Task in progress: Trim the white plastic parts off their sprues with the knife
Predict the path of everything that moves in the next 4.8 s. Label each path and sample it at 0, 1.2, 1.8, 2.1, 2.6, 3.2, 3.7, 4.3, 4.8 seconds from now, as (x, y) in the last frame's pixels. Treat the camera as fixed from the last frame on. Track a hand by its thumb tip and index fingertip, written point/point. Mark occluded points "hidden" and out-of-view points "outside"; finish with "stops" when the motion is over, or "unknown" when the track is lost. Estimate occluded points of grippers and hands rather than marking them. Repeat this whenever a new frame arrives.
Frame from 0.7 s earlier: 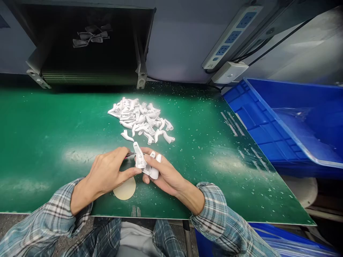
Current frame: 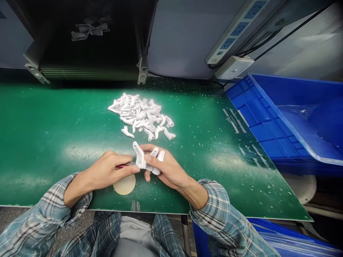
pink-handled knife: (124, 165) (129, 160) (131, 162) (131, 162) (124, 152) (124, 153) (127, 151) (132, 156) (120, 143)
bunch of white plastic parts: (153, 162) (160, 159) (160, 160) (157, 159) (158, 154) (158, 154) (157, 159) (158, 158) (154, 161)
white plastic part: (127, 132) (145, 159) (145, 160) (143, 159) (144, 153) (144, 155) (146, 150) (147, 149) (143, 153)
left hand: (137, 167)/(120, 172) (140, 162)/(130, 165) (141, 165)/(128, 169) (140, 164)/(129, 172) (134, 154)/(130, 151) (138, 155)/(122, 158) (134, 154)/(130, 154) (136, 157)/(136, 157) (126, 146)/(124, 145)
right hand: (145, 155)/(137, 150) (145, 157)/(142, 152) (144, 158)/(140, 153) (141, 158)/(139, 154) (142, 154)/(139, 151) (141, 155)/(143, 154) (147, 147)/(139, 147) (151, 143)/(140, 145) (147, 145)/(136, 149)

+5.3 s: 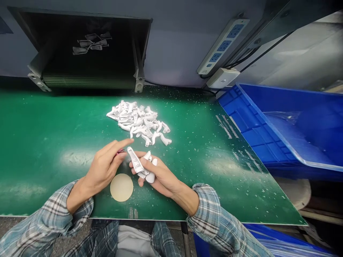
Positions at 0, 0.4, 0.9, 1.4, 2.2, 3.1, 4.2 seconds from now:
pink-handled knife: (120, 152) (127, 154) (128, 159) (118, 163) (121, 136) (128, 167) (121, 157)
bunch of white plastic parts: (149, 168) (149, 166) (152, 165) (153, 164) (157, 153) (158, 168) (153, 162)
white plastic part: hidden hidden hidden hidden (132, 132) (142, 164) (136, 161)
left hand: (124, 152)/(130, 146) (134, 162)/(126, 158) (138, 169)/(122, 165) (132, 163)/(117, 170) (133, 136)/(128, 139) (138, 168)/(126, 173) (130, 156)/(129, 155)
right hand: (141, 158)/(132, 155) (143, 156)/(135, 151) (142, 159)/(134, 153) (144, 156)/(137, 150) (157, 142)/(153, 140) (144, 165)/(139, 158) (137, 165)/(134, 154)

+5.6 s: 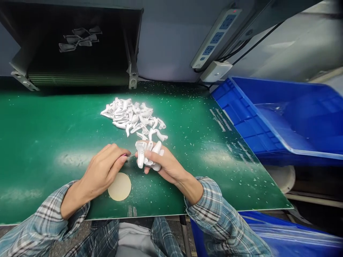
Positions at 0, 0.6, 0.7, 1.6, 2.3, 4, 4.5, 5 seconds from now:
pink-handled knife: (126, 156) (125, 160) (124, 160) (110, 154) (121, 154) hidden (127, 130) (131, 133)
bunch of white plastic parts: (154, 156) (153, 157) (152, 157) (144, 165) (147, 163) outside hidden hidden
white plastic part: (141, 153) (140, 154) (139, 154) (129, 163) (134, 156) hidden hidden hidden
left hand: (124, 157)/(128, 157) (127, 162)/(130, 159) (127, 161)/(129, 157) (120, 152)/(125, 152) (133, 169)/(124, 154) unknown
right hand: (143, 152)/(135, 143) (142, 153)/(134, 145) (141, 153)/(133, 146) (136, 159)/(127, 157) (139, 157)/(129, 149) outside unknown

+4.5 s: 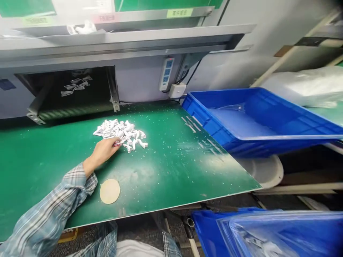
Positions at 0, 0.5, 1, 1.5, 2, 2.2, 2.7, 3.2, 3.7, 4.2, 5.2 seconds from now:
pink-handled knife: (116, 143) (117, 145) (104, 158) (111, 169) (111, 171) (110, 172) (108, 163) (109, 164) (110, 161) (112, 166) (105, 160)
white plastic part: hidden (124, 142) (116, 159) (119, 163) (118, 164) (119, 164) (119, 160) (119, 162) (121, 155) (120, 156) (118, 159)
left hand: (121, 145)/(121, 142) (126, 145)/(126, 147) (107, 156)/(110, 160) (117, 168)/(112, 174) (117, 169)/(111, 178) (117, 169)/(111, 178) (114, 164)/(109, 164) (114, 163)/(103, 170) (110, 162)/(114, 162) (114, 165)/(118, 164) (110, 160)/(111, 158)

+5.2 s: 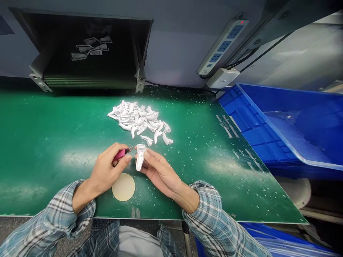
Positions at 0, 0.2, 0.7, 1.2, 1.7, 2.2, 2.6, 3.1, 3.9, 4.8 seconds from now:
pink-handled knife: (122, 153) (117, 157) (118, 159) (116, 155) (126, 155) (128, 157) (127, 170) (127, 166) (127, 158) (128, 167)
white plastic part: (140, 156) (138, 163) (137, 164) (134, 165) (139, 157) (138, 159) (138, 165) (161, 157) (154, 154) (156, 164)
white plastic part: hidden hidden hidden hidden hidden (125, 127) (125, 127) (126, 126) (150, 150) (144, 163)
left hand: (129, 154)/(129, 151) (131, 156)/(131, 150) (128, 156)/(131, 153) (125, 152)/(129, 149) (134, 165)/(126, 160) (140, 170)/(124, 166) (140, 178)/(125, 176) (121, 133)/(122, 127) (140, 165)/(134, 157) (140, 167)/(126, 174)
right hand: (143, 152)/(137, 153) (140, 158)/(133, 156) (138, 160)/(134, 157) (139, 160)/(135, 159) (142, 156)/(134, 153) (140, 159)/(135, 154) (140, 164)/(133, 159) (161, 141)/(157, 143) (142, 153)/(141, 149) (142, 161)/(139, 157)

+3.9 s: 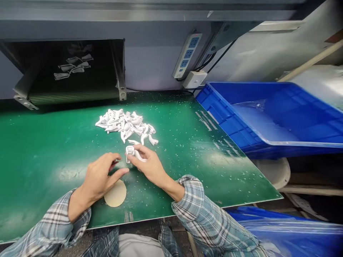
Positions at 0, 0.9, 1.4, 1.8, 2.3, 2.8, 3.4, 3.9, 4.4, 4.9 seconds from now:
pink-handled knife: (114, 163) (117, 172) (110, 163) (114, 162) (115, 163) (115, 162) (119, 163) (120, 164) (103, 153) (104, 162)
white plastic part: (139, 156) (141, 165) (136, 162) (139, 160) (139, 160) (138, 160) (138, 165) (138, 166) (135, 170) (132, 173)
white plastic part: (130, 152) (123, 164) (121, 162) (125, 161) (125, 162) (124, 160) (127, 155) (125, 156) (122, 160) (118, 162)
left hand: (127, 167)/(122, 161) (127, 170)/(116, 179) (119, 161)/(118, 162) (123, 163)/(110, 167) (124, 164)/(111, 167) (123, 164)/(111, 169) (121, 164)/(123, 164) (122, 166)/(123, 166) (110, 155)/(109, 155) (111, 158)/(116, 149)
right hand: (127, 156)/(128, 153) (128, 164)/(125, 161) (123, 165)/(123, 159) (125, 162)/(128, 160) (125, 164)/(129, 161) (125, 162)/(129, 160) (132, 150)/(125, 151) (130, 152)/(124, 153) (128, 156)/(121, 160) (126, 161)/(120, 159)

